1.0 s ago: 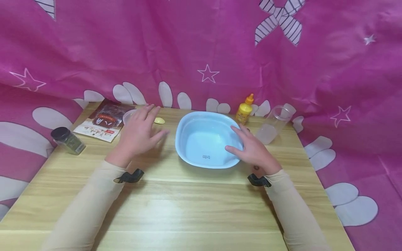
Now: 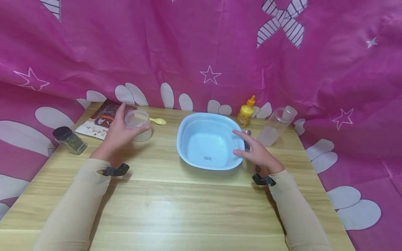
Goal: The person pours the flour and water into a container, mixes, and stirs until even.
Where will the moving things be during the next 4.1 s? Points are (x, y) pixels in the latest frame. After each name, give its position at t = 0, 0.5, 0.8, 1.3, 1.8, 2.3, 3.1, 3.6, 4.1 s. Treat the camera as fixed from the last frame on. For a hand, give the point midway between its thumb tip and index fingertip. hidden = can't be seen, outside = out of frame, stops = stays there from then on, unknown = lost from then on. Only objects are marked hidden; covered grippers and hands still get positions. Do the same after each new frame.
short clear plastic flour jar: (139, 125) (140, 125) (140, 125) (148, 126) (156, 116) (172, 109) (198, 118) (206, 124) (208, 126)
left hand: (130, 113) (133, 119) (135, 122) (141, 122) (151, 115) (165, 108) (192, 119) (199, 125) (202, 129)

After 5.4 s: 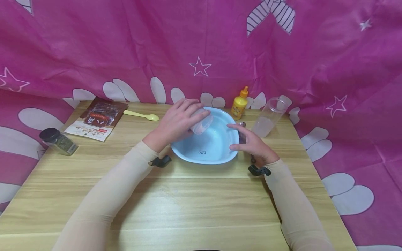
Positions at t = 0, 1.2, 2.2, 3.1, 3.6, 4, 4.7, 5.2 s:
short clear plastic flour jar: (199, 121) (198, 118) (197, 115) (189, 115) (178, 108) (160, 109) (139, 118) (132, 122)
left hand: (198, 122) (198, 118) (198, 116) (189, 114) (174, 107) (158, 106) (136, 113) (128, 117)

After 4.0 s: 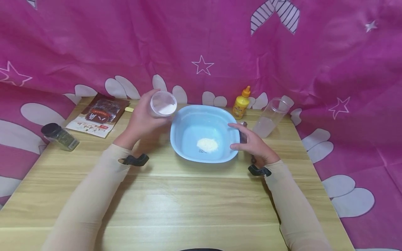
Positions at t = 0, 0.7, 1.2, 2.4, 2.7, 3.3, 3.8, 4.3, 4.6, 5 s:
short clear plastic flour jar: (163, 107) (141, 115) (133, 119) (129, 121) stops
left hand: (160, 104) (137, 111) (130, 115) (123, 112) (120, 108) (126, 106) (147, 115) (165, 127) (171, 130) (172, 131)
right hand: (226, 135) (225, 135) (225, 135) (226, 136) (226, 135) (225, 135) (226, 135) (225, 136) (226, 135) (235, 129)

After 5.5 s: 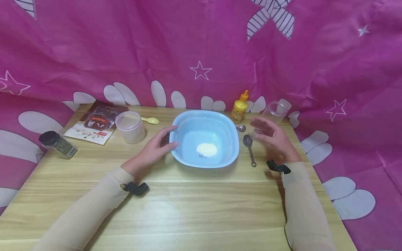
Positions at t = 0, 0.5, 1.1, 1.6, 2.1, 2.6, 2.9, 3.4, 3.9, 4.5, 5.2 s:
tall clear plastic water cup: (273, 114) (273, 114) (273, 114) (273, 114) (273, 114) (267, 121) (267, 121) (266, 122) (262, 121) (254, 121) (246, 125)
right hand: (251, 127) (262, 129) (276, 129) (276, 128) (266, 124) (263, 122) (261, 122) (260, 122) (258, 122) (252, 123) (247, 125)

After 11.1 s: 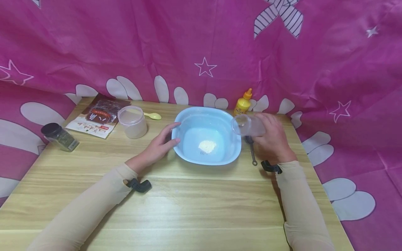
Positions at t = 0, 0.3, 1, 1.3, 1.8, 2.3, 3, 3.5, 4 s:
tall clear plastic water cup: (249, 125) (257, 123) (276, 123) (278, 122) (273, 121) (268, 120) stops
right hand: (250, 125) (255, 124) (267, 123) (268, 124) (265, 122) (261, 120) (258, 131) (253, 144) (251, 154)

